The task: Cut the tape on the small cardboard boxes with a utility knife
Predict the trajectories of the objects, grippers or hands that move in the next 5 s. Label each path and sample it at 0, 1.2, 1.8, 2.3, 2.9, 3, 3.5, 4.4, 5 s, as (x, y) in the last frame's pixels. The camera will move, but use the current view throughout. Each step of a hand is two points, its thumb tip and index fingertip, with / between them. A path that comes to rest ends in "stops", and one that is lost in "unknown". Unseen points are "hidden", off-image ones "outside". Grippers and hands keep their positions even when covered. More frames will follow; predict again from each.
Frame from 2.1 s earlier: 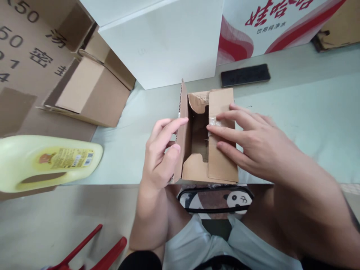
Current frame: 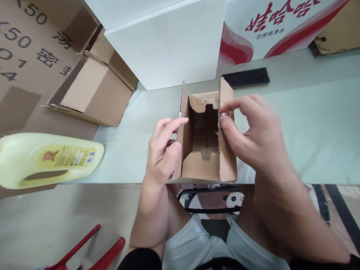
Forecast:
small cardboard box with torn flap: (205, 135) (188, 131) (182, 103) (188, 113) (193, 107) (192, 108) (193, 108) (188, 136) (182, 129)
left hand: (180, 141)/(189, 122) (161, 140)/(161, 121) (150, 126)/(148, 117) (150, 124)/(153, 121) (155, 129)/(154, 127) (144, 123)/(152, 127) (161, 128)/(159, 130) unknown
right hand: (224, 117)/(216, 119) (263, 111)/(236, 102) (227, 121)/(213, 109) (212, 131)/(215, 109) (217, 121)/(228, 110) (220, 121)/(228, 111) (230, 111)/(226, 113) (231, 127)/(221, 120) (244, 106)/(234, 111)

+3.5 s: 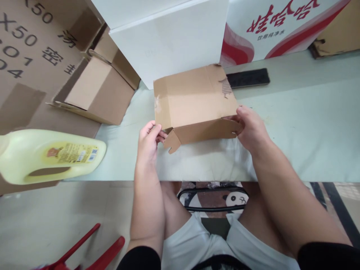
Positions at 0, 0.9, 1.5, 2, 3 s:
small cardboard box with torn flap: (195, 106) (191, 134) (185, 127) (188, 138) (180, 99)
right hand: (231, 109)/(228, 112) (233, 125)/(222, 118) (246, 104)/(235, 110) (218, 129)/(218, 119) (230, 124)/(217, 118)

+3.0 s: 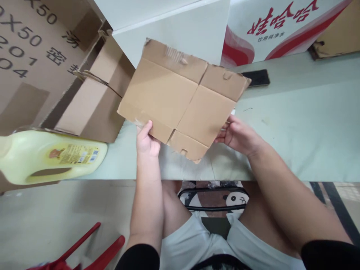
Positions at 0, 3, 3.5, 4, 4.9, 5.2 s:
small cardboard box with clear tape: (88, 110) (88, 110) (88, 110) (88, 110) (100, 112) (102, 114)
left hand: (153, 120)/(148, 114) (168, 123)/(171, 120) (172, 124)/(175, 122) (175, 124)/(179, 122) (106, 107)/(86, 96) (101, 108)/(84, 106)

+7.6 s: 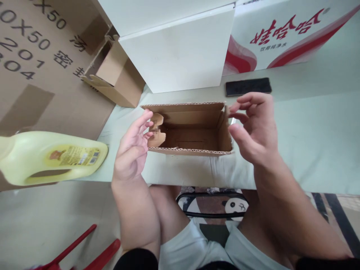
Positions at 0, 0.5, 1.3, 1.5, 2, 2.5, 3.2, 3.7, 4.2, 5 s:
small cardboard box with clear tape: (187, 129) (188, 131) (187, 121) (185, 114) (195, 117) (191, 112) (194, 125) (194, 126) (206, 129) (208, 129)
white utility knife: (233, 122) (233, 122) (233, 122) (233, 122) (233, 122) (233, 122) (233, 122) (232, 126) (245, 98) (259, 134)
left hand: (147, 147)/(150, 114) (166, 133)/(148, 109) (170, 142)/(160, 115) (162, 132)/(153, 112) (166, 121)/(173, 130) (169, 124)/(177, 130) (172, 128)/(170, 112) (187, 135)/(188, 122) (198, 141)/(199, 124) (219, 155)/(224, 133)
right hand: (229, 127)/(233, 101) (216, 129)/(222, 98) (233, 108)/(222, 114) (238, 106)/(223, 104) (210, 126)/(217, 103) (207, 132)/(205, 110) (198, 152)/(190, 152) (228, 131)/(232, 121) (250, 104)/(244, 100) (229, 124)/(229, 127)

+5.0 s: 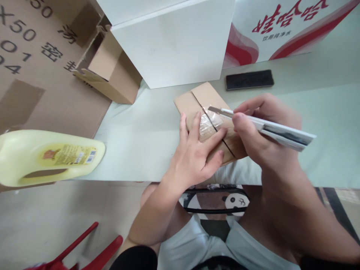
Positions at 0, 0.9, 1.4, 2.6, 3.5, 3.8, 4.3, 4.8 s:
small cardboard box with clear tape: (209, 123) (208, 123) (208, 123) (211, 126) (179, 103) (193, 105) stops
white utility knife: (264, 127) (249, 138) (254, 140) (308, 112) (223, 126) (227, 121) hidden hidden
left hand: (221, 151)/(226, 128) (219, 153)/(212, 134) (220, 153)/(211, 135) (215, 151)/(215, 138) (140, 129)/(133, 124) (154, 129)/(150, 120) (157, 120)/(155, 116) (163, 120)/(156, 118)
right hand: (231, 117)/(232, 120) (224, 130)/(229, 131) (226, 130)/(231, 134) (315, 85)/(304, 83) (229, 128)/(219, 122) (225, 122)/(217, 108) (217, 121)/(222, 107) (215, 122)/(215, 115)

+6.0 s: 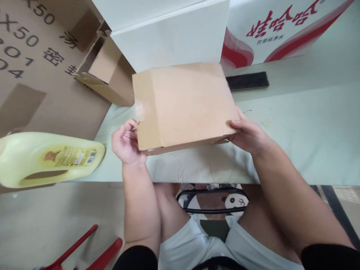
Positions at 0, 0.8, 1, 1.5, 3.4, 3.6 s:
small cardboard box with clear tape: (184, 108) (188, 129) (184, 120) (189, 121) hidden (332, 42)
left hand: (128, 120)/(136, 129) (148, 135)/(167, 143) unknown

